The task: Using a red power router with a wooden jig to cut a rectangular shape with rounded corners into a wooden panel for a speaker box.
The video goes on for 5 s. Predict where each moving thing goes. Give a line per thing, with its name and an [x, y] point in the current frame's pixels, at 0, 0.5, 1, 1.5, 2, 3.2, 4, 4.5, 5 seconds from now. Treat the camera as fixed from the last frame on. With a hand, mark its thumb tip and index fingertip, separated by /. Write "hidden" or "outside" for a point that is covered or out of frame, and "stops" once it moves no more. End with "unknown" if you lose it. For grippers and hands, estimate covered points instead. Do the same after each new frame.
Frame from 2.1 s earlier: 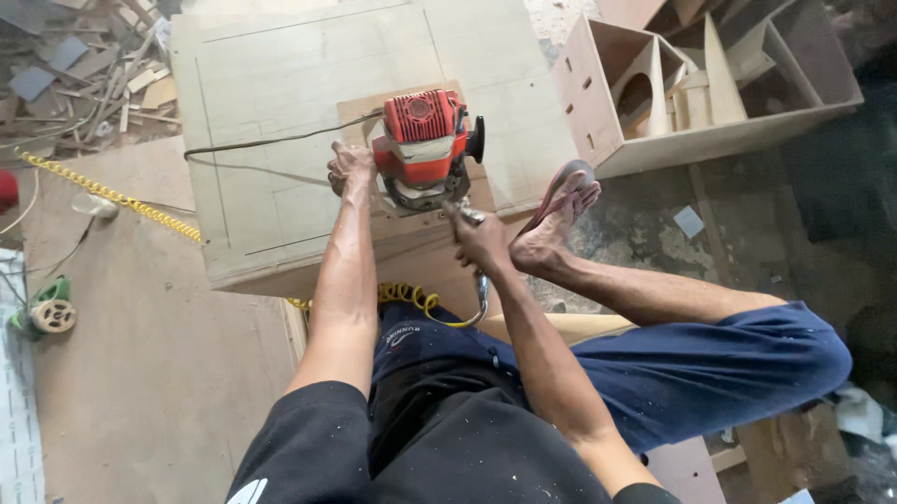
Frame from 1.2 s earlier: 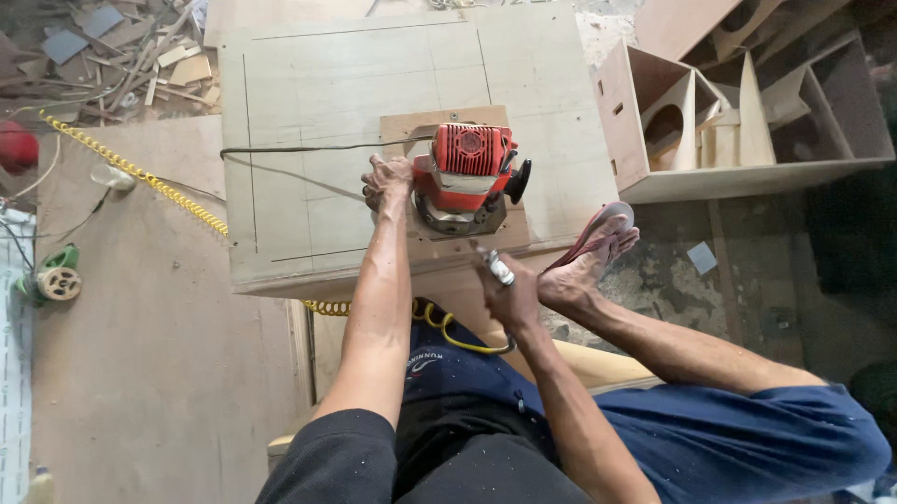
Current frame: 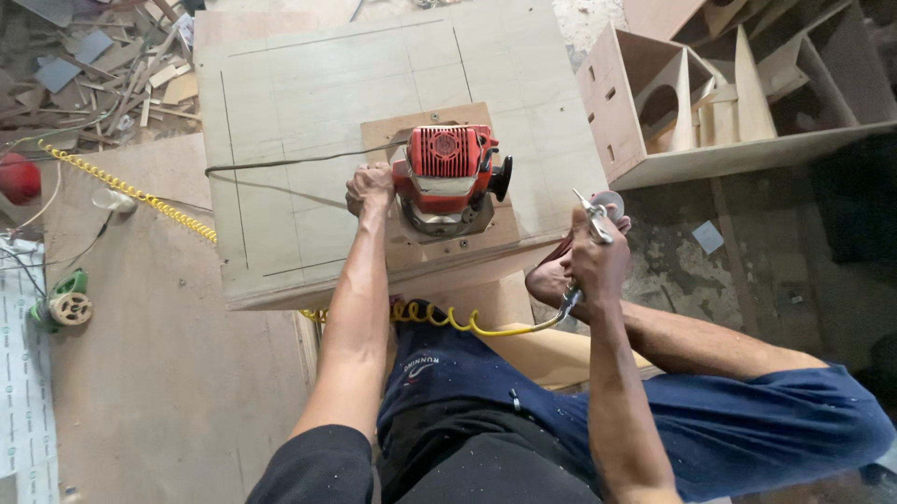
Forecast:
red power router: [444, 175] [439, 174] [443, 181] [450, 179] [448, 177] [467, 205] [448, 179] stops
metal air blow gun with yellow coiled hose: [596, 223] [492, 230] [490, 260] [434, 241] [488, 256] [449, 125] [582, 185] [659, 174] [623, 179]
left hand: [377, 164]/[372, 168] [386, 156]/[377, 161] [382, 164]/[374, 168] [382, 170]/[372, 176] [382, 175]/[369, 176] [389, 196]/[381, 190] [383, 177]/[374, 171] [386, 175]/[373, 170] [391, 169]/[375, 167]
right hand: [570, 227]/[568, 239] [503, 251]/[506, 238] [480, 264]/[485, 249] [415, 223]/[417, 248] [459, 259]/[458, 274] [457, 147]/[444, 136] [572, 166]/[562, 199] [668, 143]/[656, 166] [630, 148]/[621, 171]

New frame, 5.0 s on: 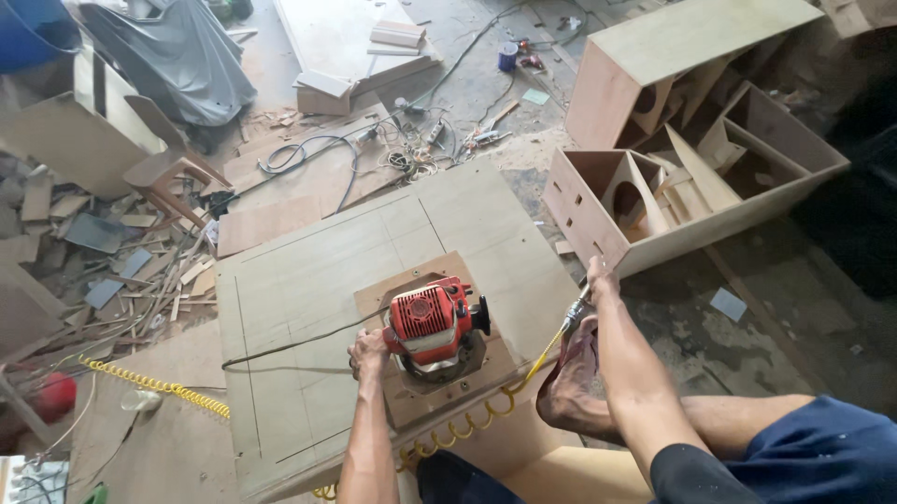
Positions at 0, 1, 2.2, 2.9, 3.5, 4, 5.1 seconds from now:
red power router: [428, 328] [434, 325] [421, 328] [412, 300] [418, 298] [416, 297] [434, 332]
left hand: [375, 334]/[363, 333] [375, 343]/[368, 341] [366, 346]/[363, 335] [362, 317]/[359, 320] [365, 321]/[339, 306] [366, 321]/[338, 310] [380, 347]/[346, 333]
right hand: [583, 262]/[586, 280] [541, 262]/[526, 268] [465, 284]/[462, 309] [461, 263]/[458, 289] [458, 250]/[456, 276] [458, 252]/[457, 274] [475, 292]/[469, 313]

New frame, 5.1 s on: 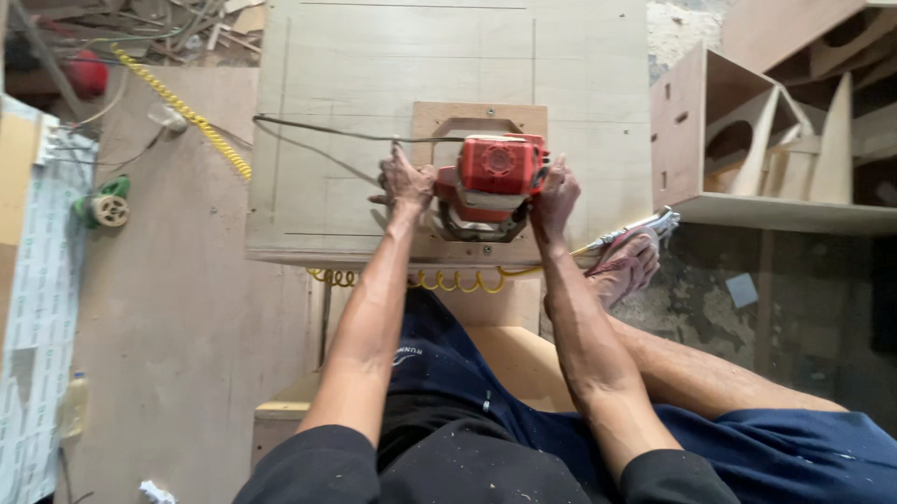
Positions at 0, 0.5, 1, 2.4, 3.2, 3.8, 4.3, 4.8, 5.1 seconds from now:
red power router: [491, 182] [480, 173] [484, 135] [494, 155] [496, 173] [491, 174] [474, 175] [497, 175] [493, 172]
left hand: [427, 170]/[397, 138] [419, 168]/[395, 120] [425, 123]/[390, 73] [473, 226]/[464, 222] [500, 252]/[501, 246] [501, 262]/[498, 251] [469, 255]/[471, 248] [512, 252]/[521, 245] [508, 255]/[516, 253]
right hand: [560, 161]/[538, 180] [554, 157]/[534, 176] [558, 114]/[543, 140] [482, 80]/[486, 101] [470, 116]/[479, 133] [469, 105]/[477, 126] [456, 105]/[465, 130] [461, 109]/[472, 136] [462, 108]/[472, 129]

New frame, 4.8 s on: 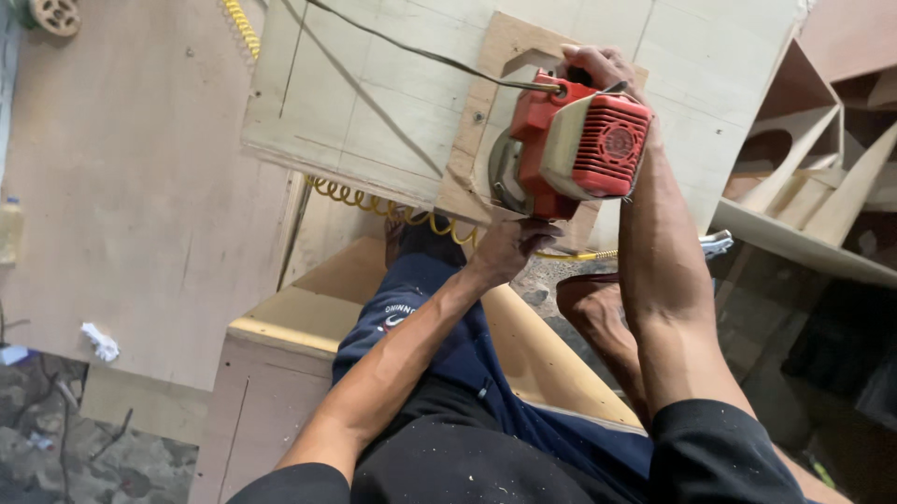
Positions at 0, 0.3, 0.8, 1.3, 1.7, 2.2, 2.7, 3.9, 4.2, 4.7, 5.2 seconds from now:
red power router: [575, 150] [573, 146] [560, 146] [553, 145] [572, 99] [574, 86] [589, 97] [572, 162] [572, 162] [549, 157] [557, 160]
left hand: [557, 240]/[568, 235] [552, 244]/[560, 242] [533, 250]/[531, 241] [520, 248]/[522, 237] [518, 205]/[527, 198] [528, 196]/[534, 188] [541, 202]/[546, 198] [497, 183]/[482, 163] [520, 118]/[500, 141] [518, 119]/[500, 71] [566, 69]/[581, 23]
right hand: [564, 53]/[564, 92] [569, 54]/[570, 85] [572, 55]/[576, 93] [574, 49]/[566, 84] outside/[585, 30] outside/[593, 22] outside/[634, 27] [653, 101]/[620, 144] [679, 137]/[620, 175] [637, 188]/[632, 172] [581, 234]/[562, 228]

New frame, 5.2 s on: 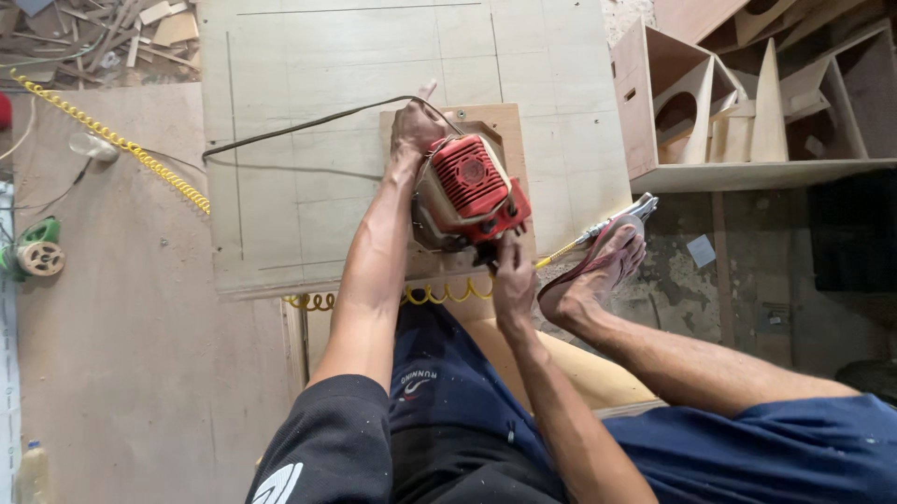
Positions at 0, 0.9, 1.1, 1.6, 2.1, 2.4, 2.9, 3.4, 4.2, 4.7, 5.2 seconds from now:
red power router: [468, 193] [458, 148] [448, 147] [441, 145] [448, 143] [451, 157] [461, 195] [453, 194] [458, 172] [459, 178] [454, 183]
left hand: [443, 126]/[439, 91] [475, 65]/[476, 68] [470, 65]/[471, 70] [478, 56]/[481, 66] [486, 59]/[487, 72] [492, 72]/[490, 83] [502, 106]/[501, 110] [488, 115]/[484, 118] [498, 117]/[497, 89] [488, 285]/[445, 259] [452, 263]/[441, 268]
right hand: [509, 240]/[499, 243] [470, 201]/[471, 211] [465, 202]/[477, 215] [448, 212]/[450, 217] [454, 210]/[458, 216] [454, 223]/[459, 227] [462, 262]/[469, 258] [466, 259]/[463, 261] [460, 227]/[450, 238] [575, 142]/[566, 154] [417, 106]/[418, 124]

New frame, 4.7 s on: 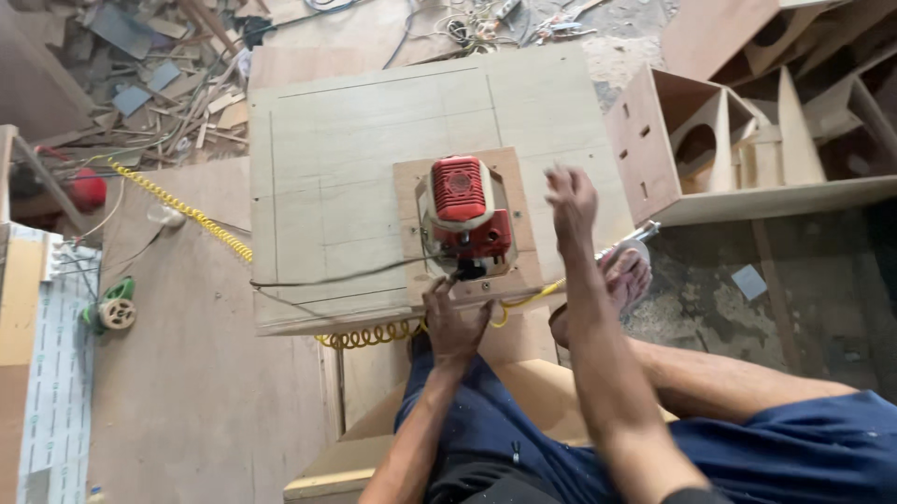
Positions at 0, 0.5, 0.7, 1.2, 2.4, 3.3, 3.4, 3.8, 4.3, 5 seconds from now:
red power router: [465, 214] [464, 220] [460, 208] [457, 196] [463, 191] [457, 195] [456, 197] [461, 215] [465, 229] [455, 210]
left hand: [498, 309]/[457, 286] [467, 292]/[457, 297] [457, 278]/[450, 278] [451, 263]/[444, 265] [434, 240]/[428, 229] [404, 207]/[422, 206] [404, 207]/[421, 208] [406, 220]/[421, 210] [405, 236]/[423, 234] [396, 213]/[411, 218]
right hand: [565, 176]/[560, 187] [428, 158]/[430, 172] [433, 144]/[435, 160] [437, 137]/[436, 150] [473, 129]/[473, 132] [508, 151]/[505, 162] [511, 159]/[509, 169] [520, 180]/[516, 192] [523, 195]/[515, 206] [505, 177]/[503, 174]

